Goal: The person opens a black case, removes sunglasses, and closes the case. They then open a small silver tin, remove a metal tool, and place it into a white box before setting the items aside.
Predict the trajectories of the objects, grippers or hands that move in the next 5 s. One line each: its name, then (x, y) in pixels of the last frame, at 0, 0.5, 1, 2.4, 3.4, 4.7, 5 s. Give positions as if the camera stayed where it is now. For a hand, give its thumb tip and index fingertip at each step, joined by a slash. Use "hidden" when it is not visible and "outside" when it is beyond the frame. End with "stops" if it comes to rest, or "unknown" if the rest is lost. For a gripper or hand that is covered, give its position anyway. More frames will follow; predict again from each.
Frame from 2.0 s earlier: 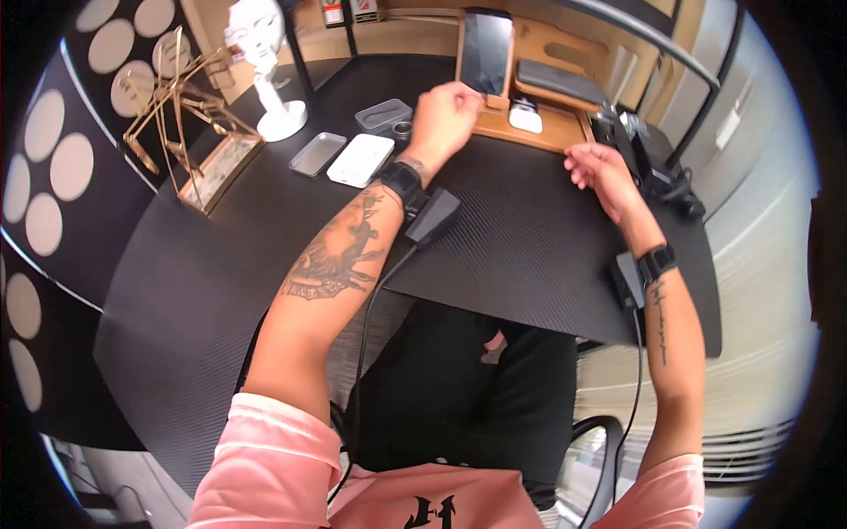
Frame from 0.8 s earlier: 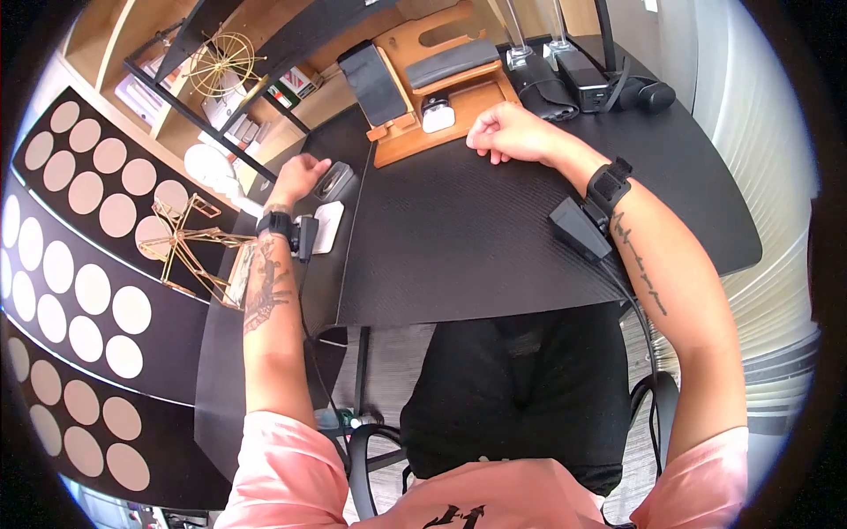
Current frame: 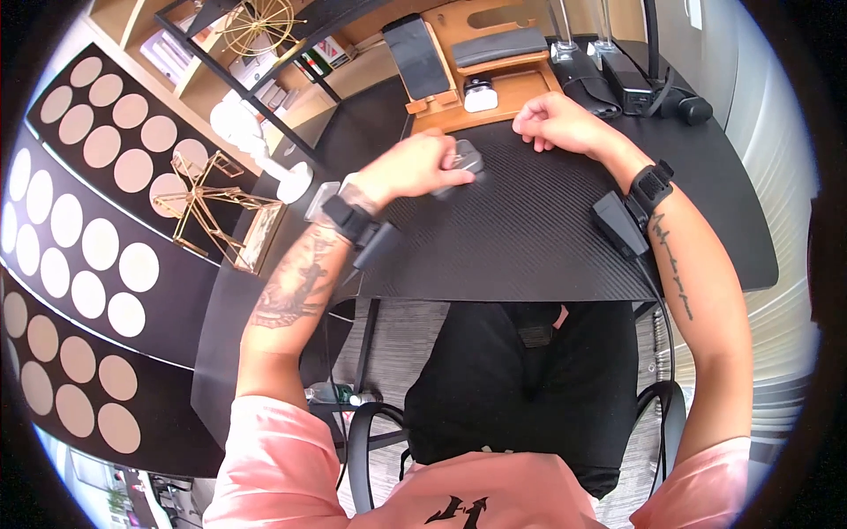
silver tin base with metal tool inside: (459, 168) (465, 166) (465, 166) (498, 174) (509, 165) (488, 179) (504, 162)
silver tin lid: (322, 201) (324, 199) (339, 189) (469, 131) (465, 116) (434, 92) (434, 98)
white magnetic power bank: (355, 194) (355, 194) (359, 194) (470, 156) (475, 143) (465, 143) (465, 143)
left hand: (469, 180)/(437, 165) (330, 209)/(317, 209) (346, 180)/(328, 188) (477, 154)/(474, 112) (464, 128)/(469, 119) (430, 110)/(431, 89) (431, 109)/(429, 87)
right hand: (517, 126)/(518, 133) (520, 127)/(520, 134) (522, 128)/(519, 133) (499, 172)/(490, 148) (498, 174)/(511, 163) (473, 185)/(480, 179) (488, 173)/(504, 166)

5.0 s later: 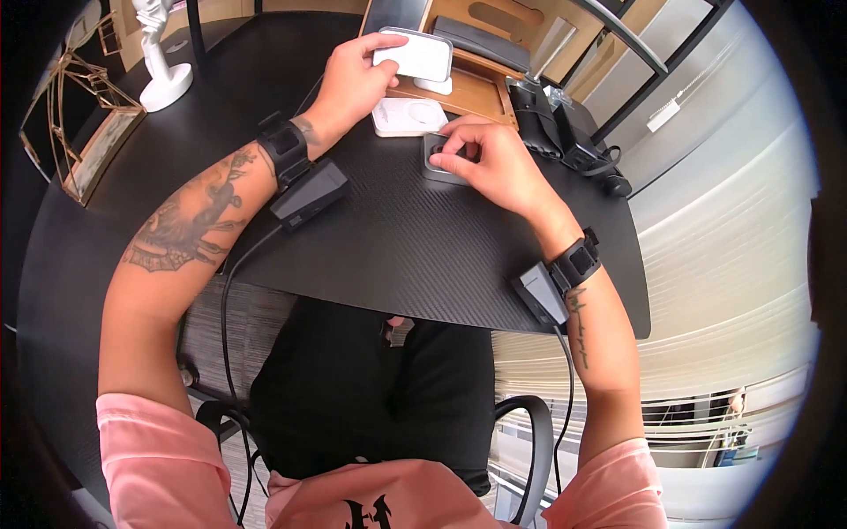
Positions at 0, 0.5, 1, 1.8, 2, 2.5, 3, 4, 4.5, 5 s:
silver tin base with metal tool inside: (449, 157) (464, 159) (465, 159) (464, 159) (465, 160) (467, 163) (474, 164) stops
right hand: (438, 165)/(455, 163) (461, 136)/(467, 142) (466, 164)/(466, 140) (464, 166)/(461, 139) (462, 168)/(458, 142) (471, 169)/(462, 148) (475, 161)/(476, 143) (473, 163)/(470, 148) stops

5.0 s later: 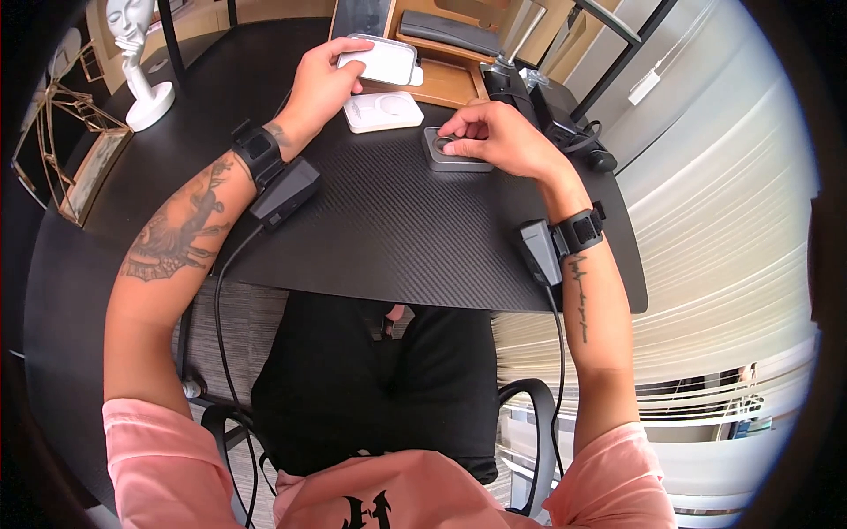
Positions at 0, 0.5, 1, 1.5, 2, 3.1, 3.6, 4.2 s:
silver tin base with metal tool inside: (457, 149) (464, 147) (462, 147) (460, 145) (461, 148) (460, 85) (451, 86) (437, 89)
silver tin lid: (379, 60) (382, 62) (385, 60) (384, 59) (386, 63) (426, 107) (425, 92) (421, 96)
left hand: (363, 65)/(375, 46) (367, 65)/(379, 46) (368, 65)/(380, 46) (367, 64)/(379, 45) (367, 67)/(380, 47) (411, 83)/(420, 70) (407, 74)/(421, 67) (414, 91)/(414, 69)
right hand: (450, 149)/(450, 138) (472, 145)/(473, 139) (466, 145)/(465, 139) (467, 142)/(466, 133) (478, 132)/(479, 131) (497, 82)/(486, 75) (490, 83)/(480, 76) (475, 90)/(466, 79)

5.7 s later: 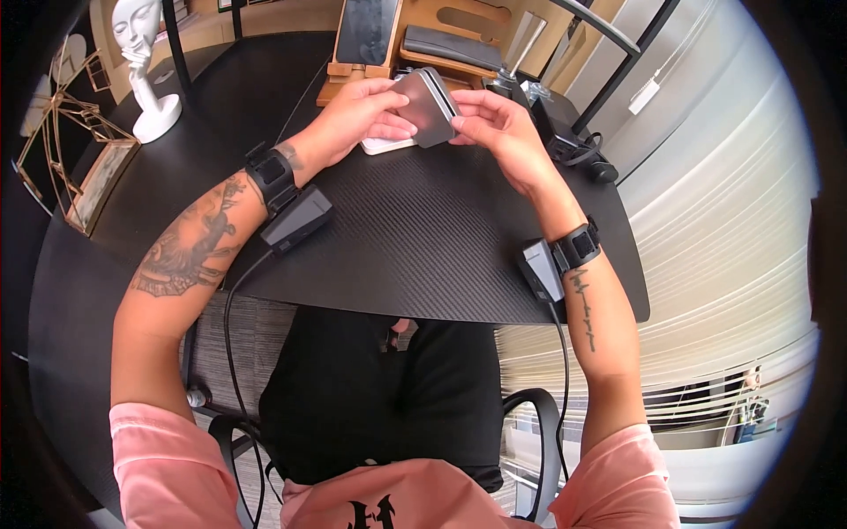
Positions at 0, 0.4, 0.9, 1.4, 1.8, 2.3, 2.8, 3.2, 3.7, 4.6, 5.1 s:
silver tin base with metal tool inside: (438, 101) (441, 105) (439, 121) (442, 130) (436, 134) (435, 120) (440, 114) stops
silver tin lid: (421, 107) (426, 107) (433, 109) (439, 115) (436, 122) (436, 106) stops
left hand: (405, 97)/(411, 97) (411, 95)/(413, 97) (412, 96)/(417, 87) (411, 96)/(423, 96) (413, 95)/(421, 96) (419, 108)/(421, 86) (420, 93)/(428, 110) (434, 114)/(437, 111) (434, 106)/(437, 109) (430, 103)/(435, 107) (427, 102)/(432, 115)
right hand: (457, 123)/(451, 98) (454, 124)/(451, 95) (472, 107)/(451, 106) (469, 105)/(449, 116) (459, 115)/(442, 111) (460, 108)/(461, 98) (448, 122)/(445, 101) (450, 120)/(448, 108) (452, 118)/(450, 109) (457, 104)/(445, 114) (454, 109)/(452, 97)

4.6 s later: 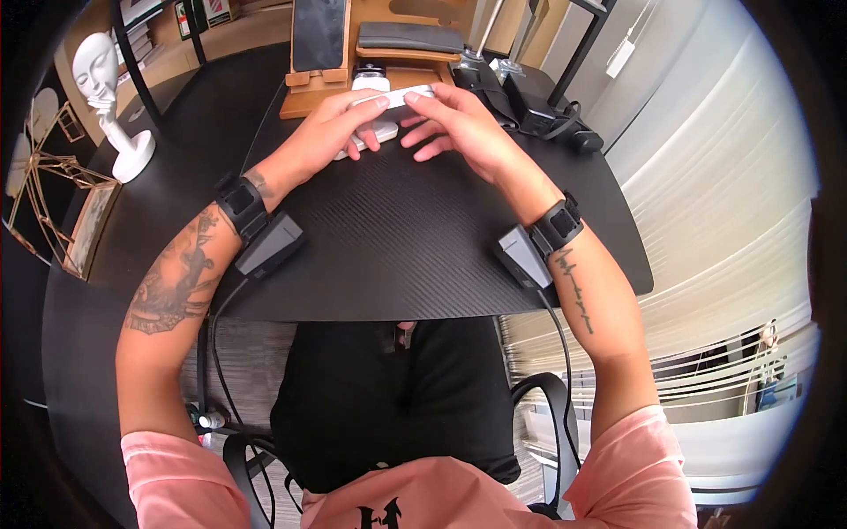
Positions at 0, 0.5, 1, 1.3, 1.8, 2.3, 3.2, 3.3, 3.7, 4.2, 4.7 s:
silver tin base with metal tool inside: (394, 99) (395, 102) (395, 97) (396, 94) (397, 93) (395, 98) (395, 95) (395, 96) (380, 112) stops
silver tin lid: (393, 93) (392, 94) (392, 89) (393, 86) (394, 85) (391, 91) (389, 84) (388, 83) (365, 69) stops
left hand: (382, 98)/(393, 101) (379, 98)/(391, 109) (377, 93)/(391, 99) (381, 91)/(392, 97) (380, 89)/(393, 95) (386, 95)/(396, 86) (384, 89)/(393, 96) (378, 83)/(391, 99) (352, 66)/(375, 81) stops
right hand: (411, 94)/(404, 106) (408, 100)/(410, 88) (407, 99)/(414, 83) (408, 94)/(405, 86) (407, 93)/(401, 88) (403, 100)/(416, 79) (399, 102)/(399, 88) (397, 105)/(396, 91) (397, 122)/(405, 78) (406, 114)/(401, 87) (411, 105)/(405, 78)

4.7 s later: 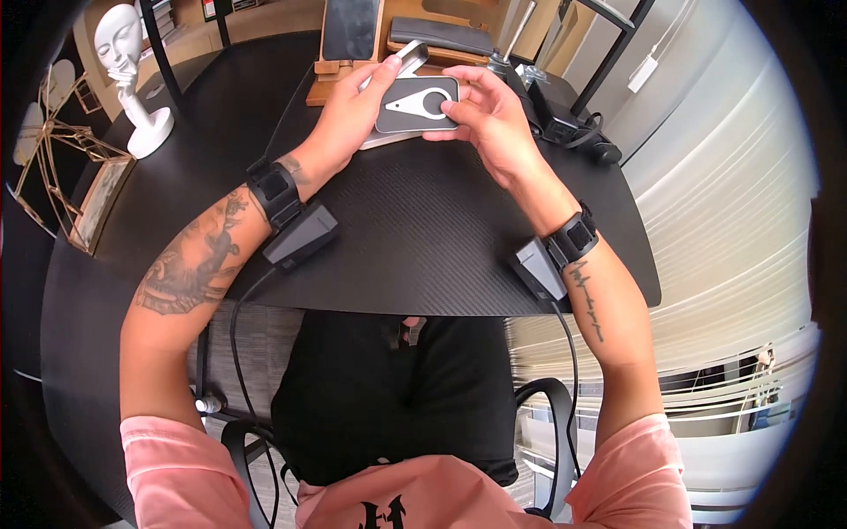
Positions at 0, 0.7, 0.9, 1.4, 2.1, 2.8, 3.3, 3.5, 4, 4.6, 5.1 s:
silver tin base with metal tool inside: (417, 104) (431, 103) (433, 102) (433, 103) (432, 103) (434, 111) (432, 114) (433, 111) (439, 107) (441, 108) (458, 86)
silver tin lid: (400, 63) (400, 67) (399, 67) (401, 67) (411, 70) (426, 100) (427, 104) (429, 102) (438, 101) (440, 103) (458, 78)
left hand: (392, 58)/(407, 78) (383, 53)/(403, 78) (381, 54)/(403, 79) (384, 54)/(404, 79) (403, 73)/(409, 73) (432, 127)/(430, 83) (431, 134)/(435, 89) (430, 122)/(431, 82) (409, 92)/(418, 78) (411, 94)/(419, 79) (389, 79)/(389, 67)
right hand: (446, 102)/(441, 75) (460, 101)/(456, 73) (461, 101)/(457, 72) (462, 101)/(459, 72) (465, 98)/(458, 76) (475, 88)/(455, 82) (463, 93)/(446, 89) (464, 93)/(448, 85) (474, 81)/(456, 75) (474, 81)/(457, 78) (487, 76)/(472, 74)

